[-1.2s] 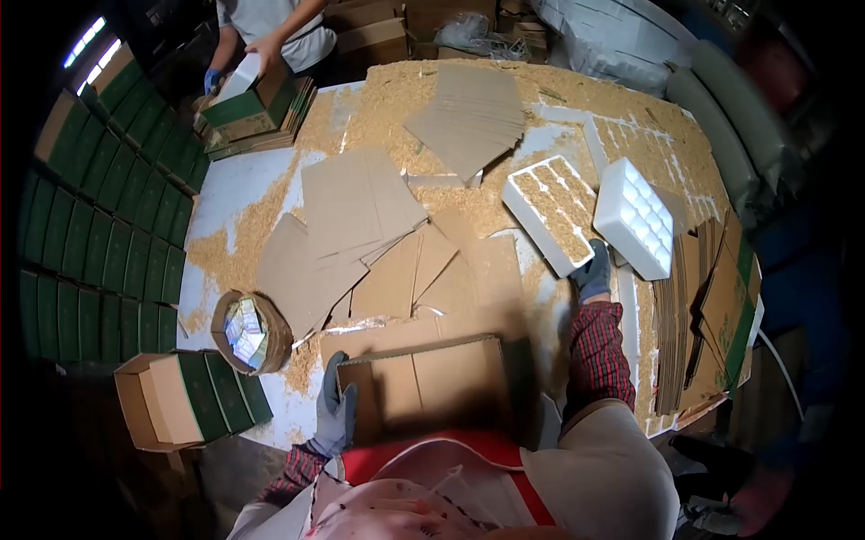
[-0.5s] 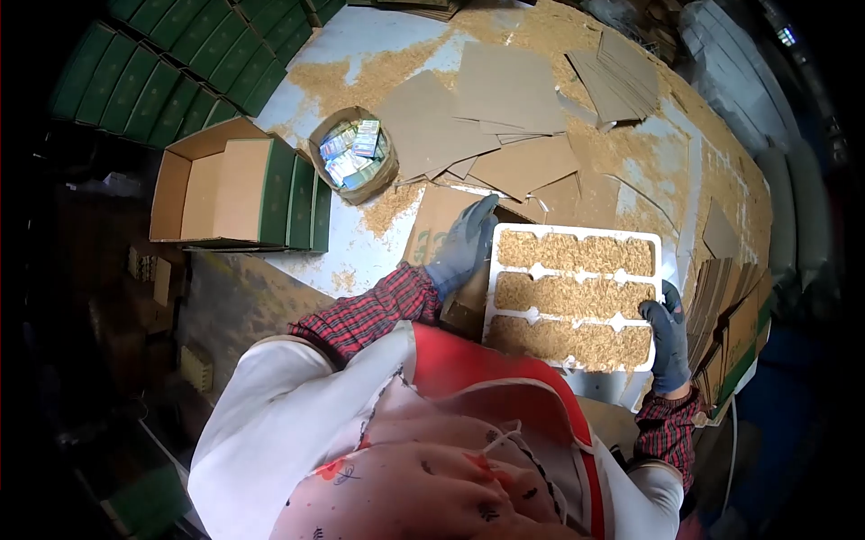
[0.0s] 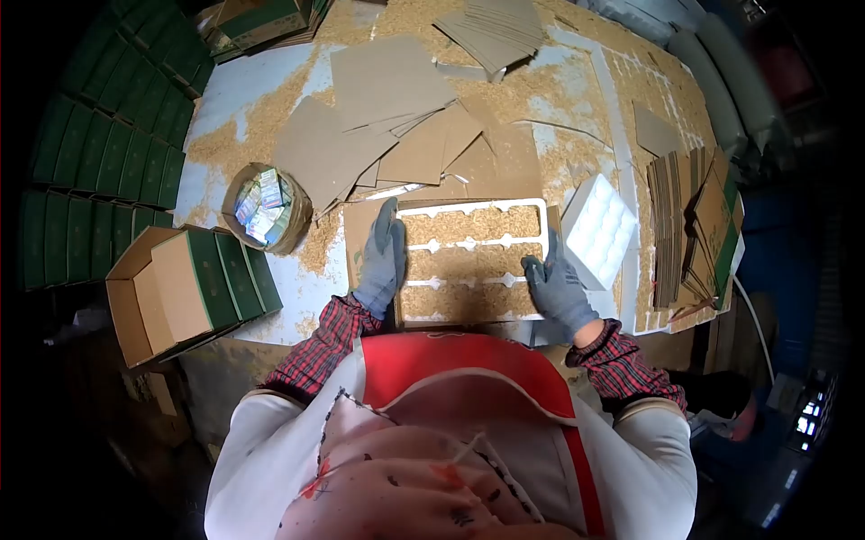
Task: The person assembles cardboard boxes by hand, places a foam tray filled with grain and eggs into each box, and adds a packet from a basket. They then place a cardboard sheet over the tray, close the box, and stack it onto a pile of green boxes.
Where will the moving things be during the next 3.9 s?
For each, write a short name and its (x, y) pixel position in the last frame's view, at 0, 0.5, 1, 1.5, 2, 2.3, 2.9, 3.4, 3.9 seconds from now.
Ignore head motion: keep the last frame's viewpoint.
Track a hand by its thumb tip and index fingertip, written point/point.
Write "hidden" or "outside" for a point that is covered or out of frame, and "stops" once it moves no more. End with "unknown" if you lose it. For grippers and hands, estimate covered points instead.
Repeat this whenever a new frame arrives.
green and brown cardboard box: (466, 270) (478, 257) (478, 257) (478, 257) (478, 257) (478, 257) (434, 261) (153, 296) (137, 294)
brown cardboard sheet: (507, 162) (507, 162) (528, 140) (460, 271) (470, 273) (480, 270) (137, 299) stops
left hand: (400, 223)/(394, 205) (315, 180)/(297, 169) (253, 186)/(249, 176) (353, 250)/(353, 233) (457, 302)/(467, 269) (449, 283)/(455, 261) (347, 288)/(347, 265) (141, 364)/(148, 339) (143, 354)/(145, 331)
right hand: (529, 260)/(546, 230) (490, 226)/(496, 224) (546, 144)/(547, 141) (542, 270)/(534, 270) (515, 281)/(511, 277) (523, 271)/(515, 254) (498, 250)/(492, 219) (175, 270)/(183, 237) (159, 281)/(178, 235)

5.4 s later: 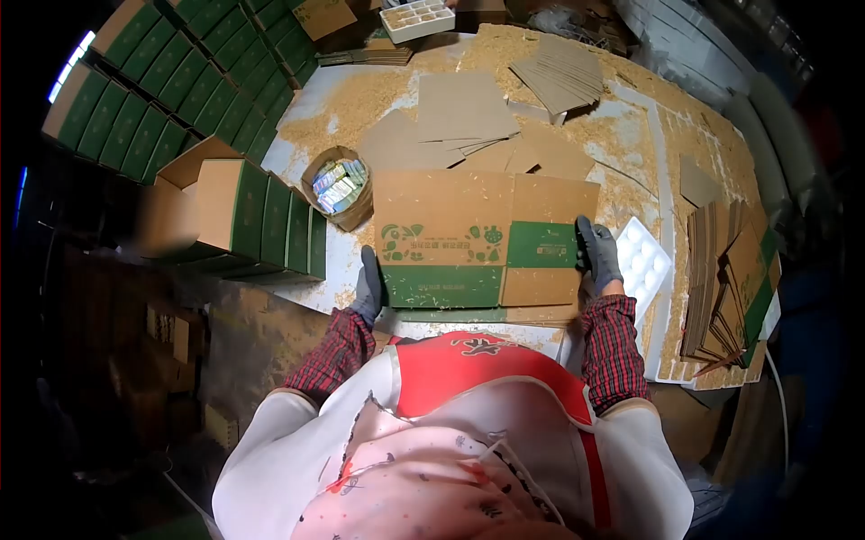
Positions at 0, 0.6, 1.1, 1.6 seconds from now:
green and brown cardboard box: (480, 243) (495, 255) (490, 245) (486, 218)
left hand: (373, 248)/(397, 250) (452, 282)/(475, 265) (520, 279)/(532, 258) (405, 198)/(428, 200)
right hand: (579, 218)/(581, 232) (578, 213)/(597, 189) (580, 307)/(563, 252) (584, 205)/(559, 190)

